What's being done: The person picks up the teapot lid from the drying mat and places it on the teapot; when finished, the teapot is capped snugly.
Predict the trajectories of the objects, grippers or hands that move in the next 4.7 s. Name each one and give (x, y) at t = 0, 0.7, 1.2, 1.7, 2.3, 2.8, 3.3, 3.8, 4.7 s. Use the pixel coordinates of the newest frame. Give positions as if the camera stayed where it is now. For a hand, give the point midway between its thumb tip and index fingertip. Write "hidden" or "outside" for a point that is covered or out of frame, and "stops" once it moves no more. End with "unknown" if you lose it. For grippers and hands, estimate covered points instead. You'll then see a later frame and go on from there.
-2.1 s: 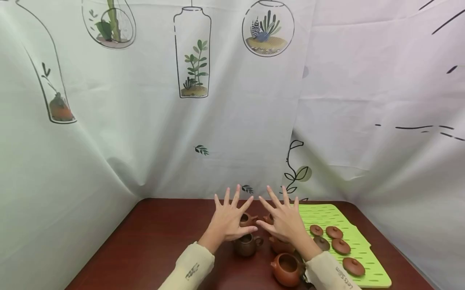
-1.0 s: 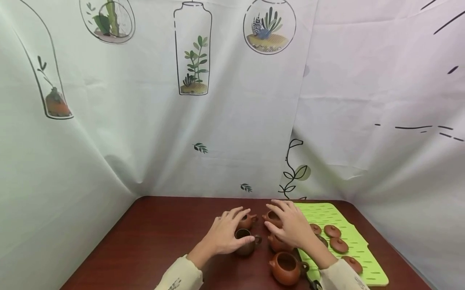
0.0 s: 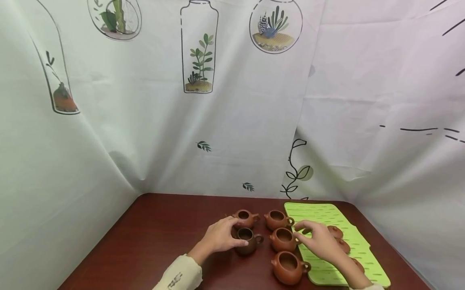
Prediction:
dark brown teapot lid: (321, 242) (321, 242) (321, 242) (320, 241) (320, 242) (316, 240) (311, 237) (304, 234) (291, 230)
right hand: (291, 234) (312, 238) (317, 240) (320, 243) (321, 243) (317, 241) (311, 239) (304, 236) (290, 231)

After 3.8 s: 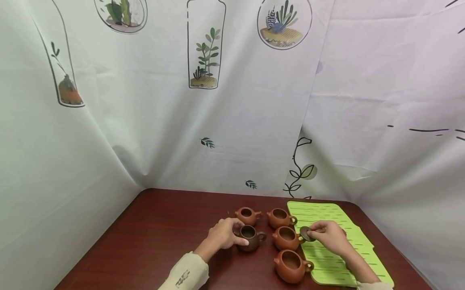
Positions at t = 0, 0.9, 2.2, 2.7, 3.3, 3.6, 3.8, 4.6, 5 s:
dark brown teapot lid: (307, 234) (295, 230) (278, 226) (271, 226) (263, 225) (260, 226) (257, 227) (251, 230) (248, 230)
right hand: (307, 235) (294, 231) (278, 227) (271, 226) (262, 226) (258, 227) (256, 227) (248, 230) (245, 230)

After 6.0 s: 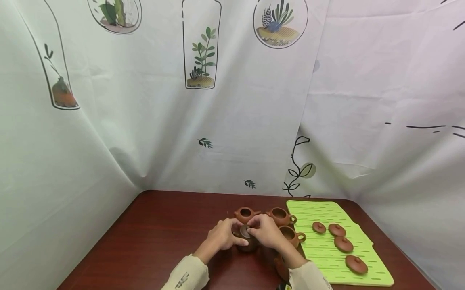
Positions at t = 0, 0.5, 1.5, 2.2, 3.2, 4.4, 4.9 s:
left hand: (243, 238) (243, 238) (243, 238) (247, 234) (281, 256) (285, 264) (286, 266)
right hand: (243, 233) (244, 233) (257, 234) (279, 236) (312, 243) (347, 258) (350, 263)

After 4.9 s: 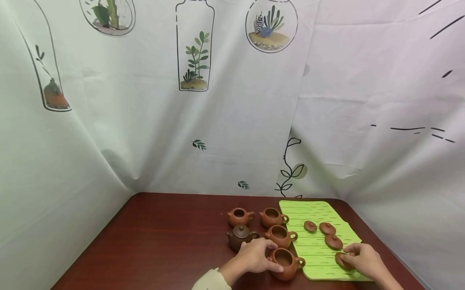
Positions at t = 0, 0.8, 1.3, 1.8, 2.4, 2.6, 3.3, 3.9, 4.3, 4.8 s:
large red clay teapot lid: (345, 260) (346, 262) (342, 260) (336, 258) (327, 257) (324, 257) (315, 254) (308, 255) (304, 254) (295, 254)
right hand: (340, 259) (344, 263) (340, 260) (334, 258) (326, 258) (323, 257) (314, 255) (306, 254) (301, 253) (293, 252)

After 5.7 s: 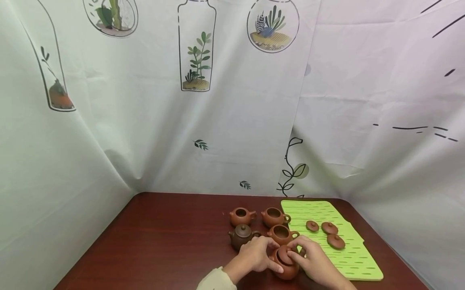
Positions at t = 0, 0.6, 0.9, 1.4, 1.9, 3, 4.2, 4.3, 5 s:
left hand: (280, 264) (280, 263) (280, 264) (280, 263) (280, 264) (278, 258) (278, 237) stops
right hand: (285, 255) (281, 255) (281, 255) (282, 255) (282, 256) (282, 256) (312, 238) (315, 237) (332, 238)

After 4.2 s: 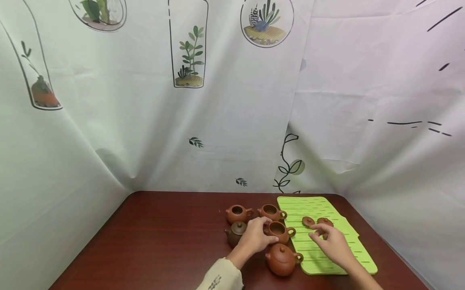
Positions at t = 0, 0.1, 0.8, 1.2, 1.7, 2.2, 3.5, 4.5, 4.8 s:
medium red clay teapot lid: (328, 236) (328, 236) (331, 235) (330, 235) (330, 235) (328, 235) (315, 235) (301, 232) (297, 231)
right hand: (308, 234) (311, 234) (328, 234) (331, 236) (331, 237) (329, 236) (315, 235) (300, 233) (296, 231)

